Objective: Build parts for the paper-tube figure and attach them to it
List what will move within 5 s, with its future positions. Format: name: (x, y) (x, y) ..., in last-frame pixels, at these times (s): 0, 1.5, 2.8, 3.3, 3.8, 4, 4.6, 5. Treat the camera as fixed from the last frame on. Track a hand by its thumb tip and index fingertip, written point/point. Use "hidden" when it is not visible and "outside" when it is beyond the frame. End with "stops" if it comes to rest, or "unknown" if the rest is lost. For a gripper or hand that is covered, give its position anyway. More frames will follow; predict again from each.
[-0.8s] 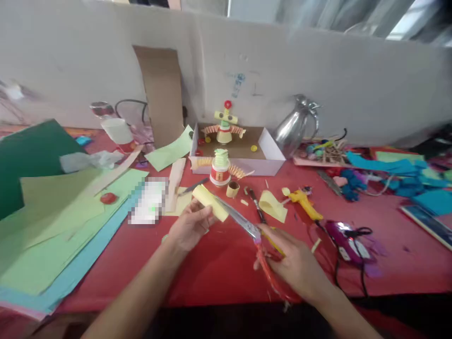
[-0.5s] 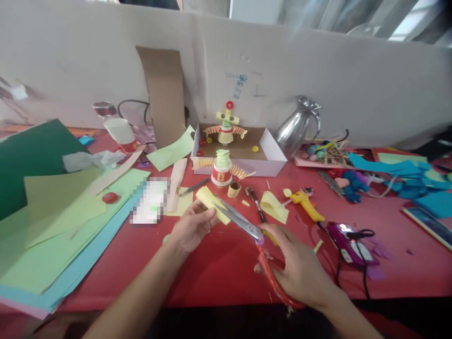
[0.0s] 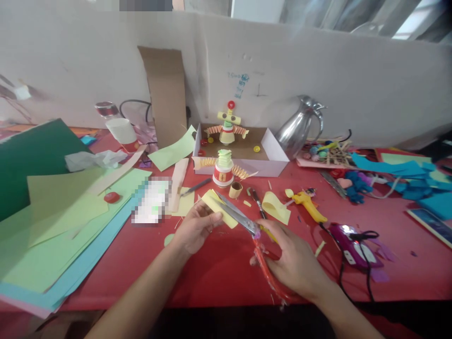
yellow paper tube: (220, 209) (214, 204) (223, 206) (220, 205) (226, 212) (226, 214) stops
red and yellow handled scissors: (256, 233) (282, 230) (287, 204) (291, 216) stops
yellow hot glue gun: (306, 201) (306, 201) (306, 201) (306, 196) (357, 186) (298, 207) (265, 212) (265, 213)
left hand: (222, 214)/(219, 204) (217, 206)/(213, 200) (221, 209)/(217, 204) (218, 205)/(215, 198) (225, 211)/(225, 201) (227, 213)/(229, 204) stops
right hand: (256, 251)/(256, 222) (282, 239)/(285, 231) (269, 205)/(266, 196) (304, 205)/(307, 199) (335, 192)/(328, 190) (293, 222)/(280, 227) (260, 229)/(262, 241) (258, 230)/(263, 244)

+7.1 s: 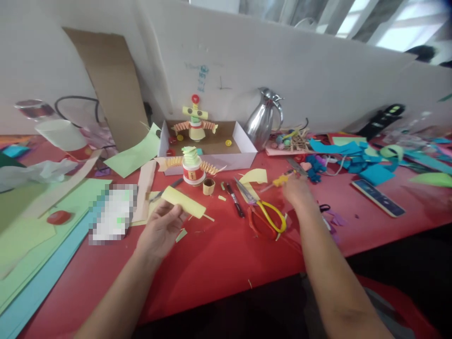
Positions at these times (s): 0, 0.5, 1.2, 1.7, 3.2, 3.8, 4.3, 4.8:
yellow paper tube: (184, 202) (191, 208) (213, 180) (201, 138) (218, 201) (216, 244) (213, 250) (205, 248)
left hand: (181, 205)/(175, 200) (188, 211)/(182, 202) (187, 205)/(180, 197) (199, 178)/(188, 169) (187, 197)/(175, 183) (205, 262)/(206, 241) (199, 263)/(200, 247) (191, 259)/(194, 254)
right hand: (287, 184)/(292, 179) (201, 219)/(209, 194) (225, 192)/(230, 181) (212, 138)/(218, 137) (233, 199)/(230, 194) (224, 231)/(222, 234) (222, 256)/(217, 243) (280, 230)/(280, 213)

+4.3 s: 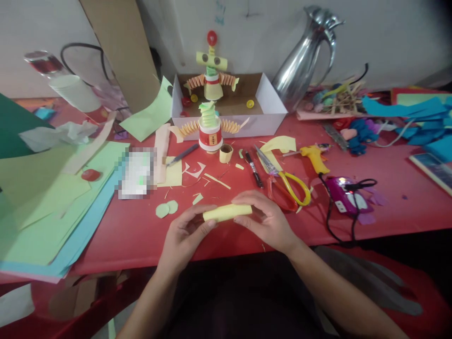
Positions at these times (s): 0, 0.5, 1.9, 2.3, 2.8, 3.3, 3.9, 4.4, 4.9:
yellow paper tube: (227, 213) (218, 211) (220, 210) (219, 205) (215, 199) (218, 203) (215, 190) (217, 190) (219, 185)
left hand: (213, 223)/(214, 210) (205, 219)/(208, 215) (204, 215)/(207, 210) (206, 215)/(202, 206) (201, 210)/(199, 198) (200, 206)/(201, 199) (204, 202)/(200, 194) (204, 202)/(201, 190) (204, 197)/(201, 182)
right hand: (236, 219)/(232, 207) (306, 200)/(309, 181) (291, 151)/(294, 157) (234, 198)/(229, 196) (234, 197)/(230, 187) (234, 193)/(230, 192) (232, 196)/(246, 175) (237, 180)/(231, 172) (242, 183)/(238, 169)

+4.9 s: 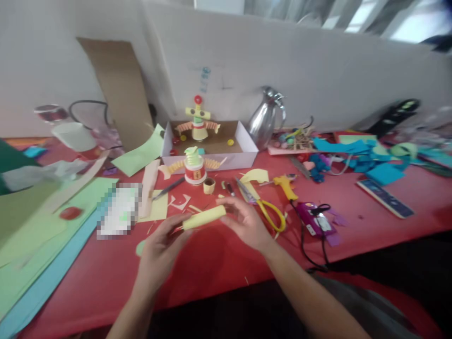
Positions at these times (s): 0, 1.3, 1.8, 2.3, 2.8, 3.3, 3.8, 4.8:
yellow paper tube: (204, 218) (209, 193) stops
yellow hot glue gun: (284, 183) (320, 171) (247, 205) (240, 210) (242, 212) (244, 209) (253, 200) (238, 218)
left hand: (190, 230)/(188, 215) (197, 200)/(196, 197) (198, 202)/(199, 197) stops
right hand: (224, 215)/(221, 202) (298, 181)/(298, 177) (242, 217)/(242, 221) (235, 223)/(235, 227) (237, 221)/(239, 226) (239, 221)/(241, 226) (245, 214)/(247, 222) (233, 231)/(236, 234)

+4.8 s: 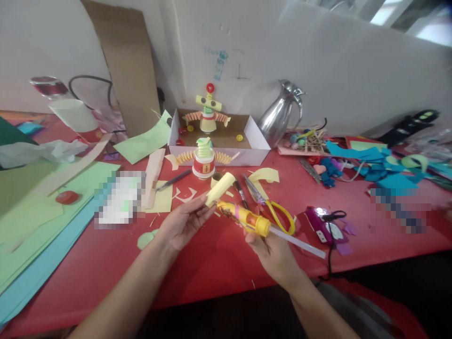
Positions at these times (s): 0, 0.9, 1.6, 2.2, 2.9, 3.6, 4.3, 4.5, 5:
yellow paper tube: (220, 189) (223, 192) (222, 192) (223, 193) (221, 191) (199, 123) (200, 131) (199, 138) (202, 148)
yellow hot glue gun: (247, 218) (261, 205) (261, 207) hidden hidden hidden (277, 172) stops
left hand: (205, 198)/(207, 195) (206, 201)/(209, 196) (206, 200)/(207, 197) (206, 201)/(209, 198) (206, 199)/(208, 188) (190, 126)/(191, 114) (188, 135)/(190, 125) (188, 142)/(190, 133) (191, 153)/(196, 144)
right hand: (247, 232)/(246, 236) (256, 219)/(256, 228) (257, 221)/(257, 229) unknown

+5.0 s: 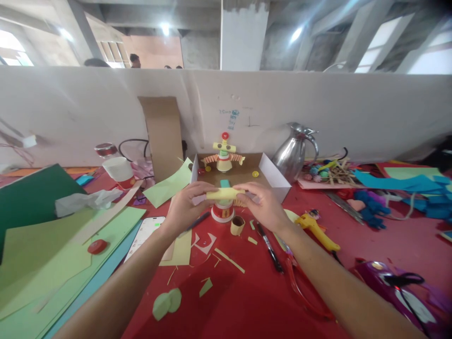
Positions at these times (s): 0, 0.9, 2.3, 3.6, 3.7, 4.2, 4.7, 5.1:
yellow paper tube: (225, 194) (224, 189) (222, 184) (226, 184) (226, 185) (223, 192) (224, 185) (221, 184)
left hand: (215, 199)/(219, 190) (218, 193)/(221, 185) (231, 222)/(216, 206) (231, 195)/(209, 194) (231, 195)/(210, 193) (228, 196)/(205, 191) stops
right hand: (238, 194)/(232, 188) (236, 192)/(231, 184) (240, 188)/(229, 174) (234, 185)/(223, 177) (234, 186)/(223, 179) (232, 195)/(220, 190) (235, 190)/(223, 180) (234, 189)/(224, 179)

